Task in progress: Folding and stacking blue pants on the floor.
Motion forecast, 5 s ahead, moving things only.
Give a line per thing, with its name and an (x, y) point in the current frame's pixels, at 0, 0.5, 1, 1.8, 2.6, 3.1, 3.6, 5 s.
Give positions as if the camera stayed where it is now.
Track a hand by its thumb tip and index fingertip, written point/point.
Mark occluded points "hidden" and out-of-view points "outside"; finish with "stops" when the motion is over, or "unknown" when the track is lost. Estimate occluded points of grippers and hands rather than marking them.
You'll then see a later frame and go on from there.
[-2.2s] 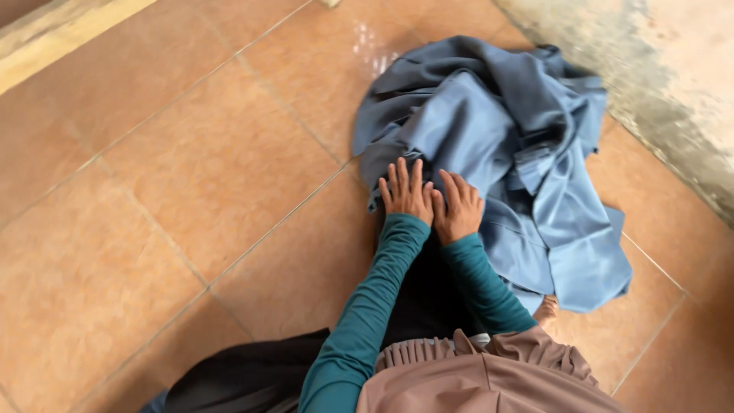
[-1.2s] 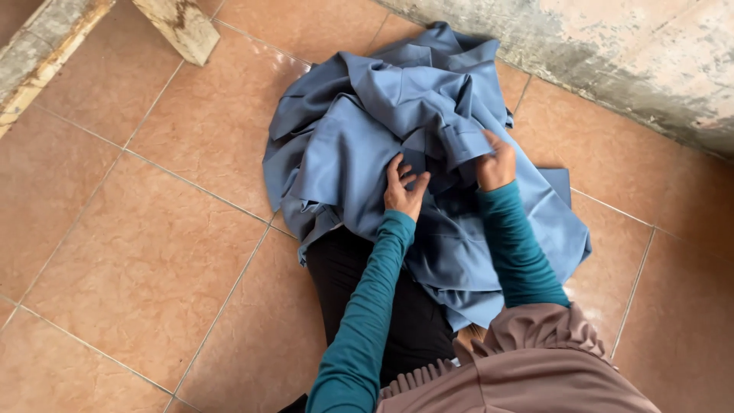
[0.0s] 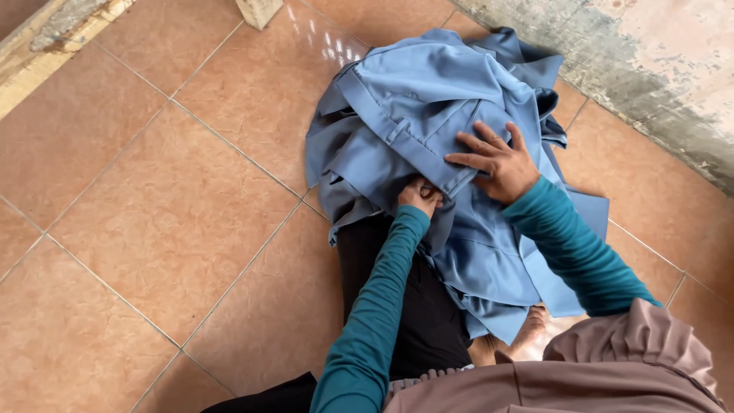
blue pants: (453, 115) (436, 136) (402, 143) (279, 225) (268, 234) (260, 237) (209, 264) (192, 298)
left hand: (439, 192)/(437, 189) (360, 178)/(373, 179) (283, 207)/(295, 203) (207, 314)/(210, 325) (307, 290)/(300, 284) (248, 284)/(251, 287) (203, 325)/(209, 325) (213, 344)/(217, 347)
right hand: (475, 177)/(449, 156) (403, 195)/(373, 178) (357, 186)/(328, 170) (302, 269)/(280, 249) (300, 230)/(284, 196) (295, 215)/(290, 201) (185, 225)/(153, 200) (249, 157)/(231, 139)

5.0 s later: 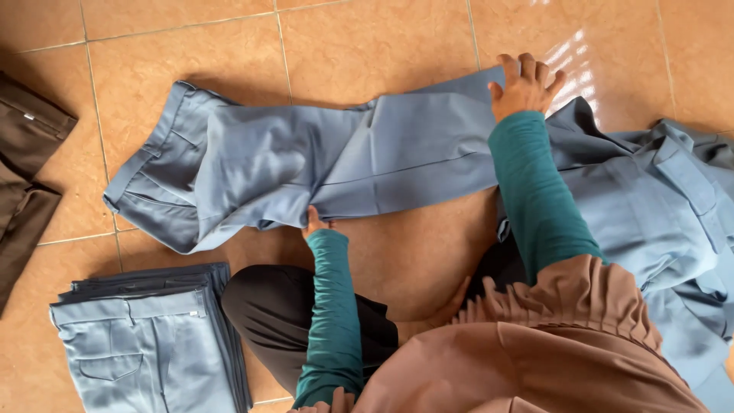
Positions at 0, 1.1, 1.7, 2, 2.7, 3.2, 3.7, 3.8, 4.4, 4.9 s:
blue pants: (333, 158) (310, 180) (311, 178) (306, 177) (310, 170) (315, 171) (316, 174) (322, 176) (397, 170) (356, 172)
left hand: (311, 206)/(307, 210) (325, 148)/(327, 138) (319, 132)/(311, 122) (345, 186)/(344, 181) (351, 229)/(350, 225) (357, 225)/(357, 224) (362, 227)/(359, 226) (366, 226)/(362, 225) (462, 224)/(463, 217) (470, 225)/(475, 210)
right hand: (494, 87)/(503, 58) (482, 171)/(489, 166) (497, 160)/(508, 163) (480, 169)/(512, 161) (487, 163)/(509, 150) (501, 154)/(513, 153) (496, 162)/(497, 157) (504, 157)/(506, 152) (607, 159)/(611, 134) (452, 151)/(465, 118)

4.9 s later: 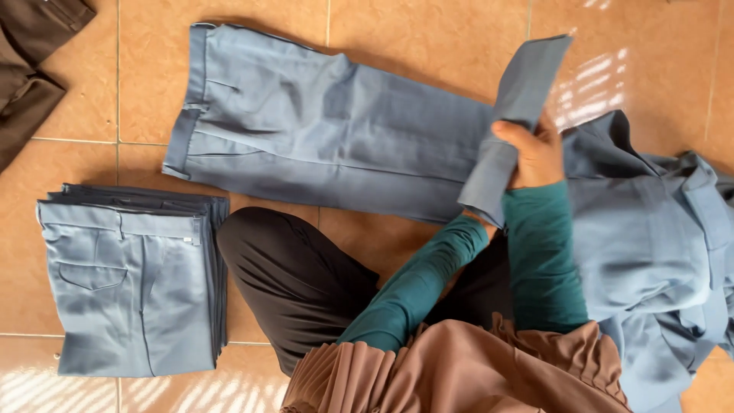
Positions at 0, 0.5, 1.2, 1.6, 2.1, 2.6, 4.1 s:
blue pants: (378, 138) (356, 133) (354, 128) (381, 130) (376, 128) (376, 131) (362, 134)
left hand: (475, 218)/(482, 204) (445, 206)/(450, 191) (366, 167)/(362, 146) (391, 164)/(389, 143) (290, 147)/(283, 131) (246, 133)/(228, 125) (395, 128)/(392, 99)
right hand: (490, 132)/(512, 101) (372, 140)/(392, 108) (494, 164)/(520, 155) (535, 162)/(554, 149) (327, 187)/(332, 143) (255, 198)/(256, 139) (410, 124)/(420, 102)

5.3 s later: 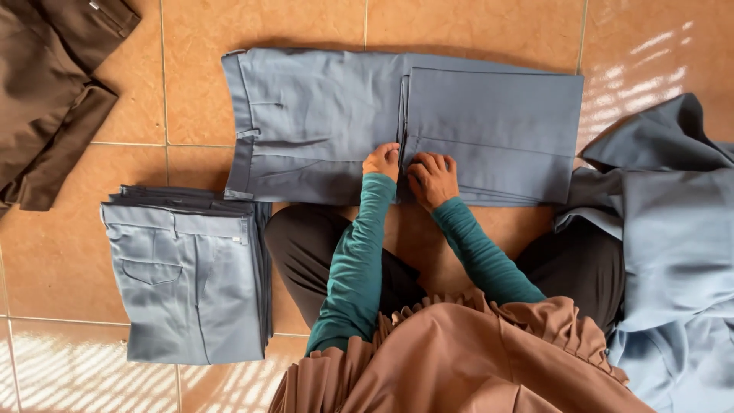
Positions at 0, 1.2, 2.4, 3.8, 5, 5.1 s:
blue pants: (401, 128) (392, 135) (392, 135) (451, 146) (424, 145) (424, 145)
left hand: (395, 150)/(397, 146) (438, 148)/(432, 121) (437, 145)/(432, 118) (494, 230)/(478, 216) (407, 162)/(395, 139) (405, 164)/(396, 141)
right hand: (407, 176)/(411, 171) (464, 147)/(480, 121) (520, 141)/(546, 120) (497, 138)/(512, 111) (424, 170)/(433, 145) (458, 156)/(471, 132)

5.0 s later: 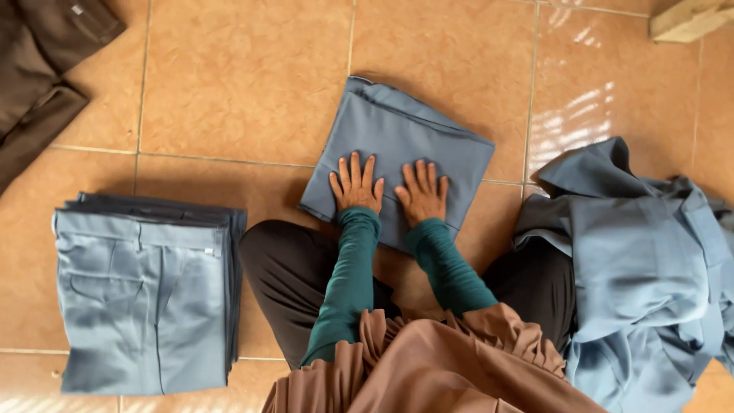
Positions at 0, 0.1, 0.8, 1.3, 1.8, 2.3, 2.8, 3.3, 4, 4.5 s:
blue pants: (396, 166) (396, 166) (396, 166) (396, 166) (396, 166) (396, 166) (403, 161) (373, 171) (404, 160) (407, 166)
left hand: (382, 179)/(372, 157) (381, 180)/(373, 158) (379, 175)/(374, 152) (378, 173)/(372, 148) (378, 169)/(372, 146) (366, 168)/(356, 148) (349, 193)/(314, 171) (391, 198)/(356, 178) (338, 175)/(320, 167) (338, 199)/(325, 189)
right hand: (398, 188)/(406, 166) (429, 176)/(440, 155) (433, 132)/(448, 109) (394, 108)/(399, 84) (454, 155)/(473, 137) (418, 213)/(428, 191) (423, 220)/(445, 187) (423, 231)/(419, 208) (439, 218)/(456, 198) (465, 221)/(471, 209)

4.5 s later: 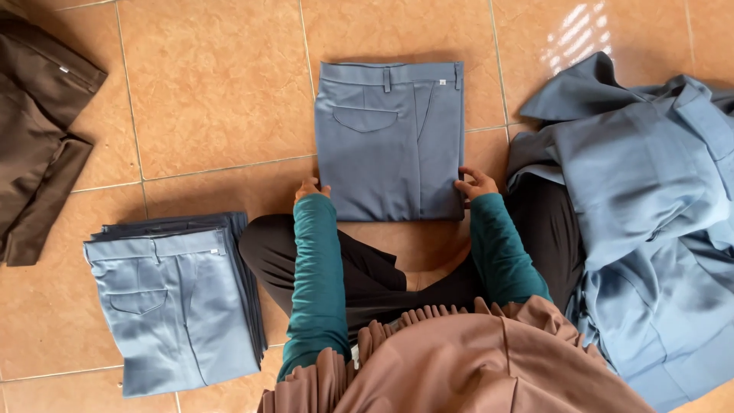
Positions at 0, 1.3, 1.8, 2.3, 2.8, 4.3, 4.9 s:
blue pants: (390, 142) (400, 142) (399, 147) (404, 143) (412, 140) (158, 299) (196, 292)
left hand: (330, 189)/(316, 183) (330, 196)/(325, 193) (338, 165)/(328, 167) (364, 139)/(336, 151) (368, 139)/(349, 148) (115, 323)/(97, 336) (137, 261)/(118, 253)
right hand: (455, 182)/(460, 168) (468, 211)/(477, 202) (463, 150)/(470, 153) (450, 144)/(473, 137) (448, 139)/(464, 126) (195, 332)/(224, 269) (256, 277)/(254, 269)

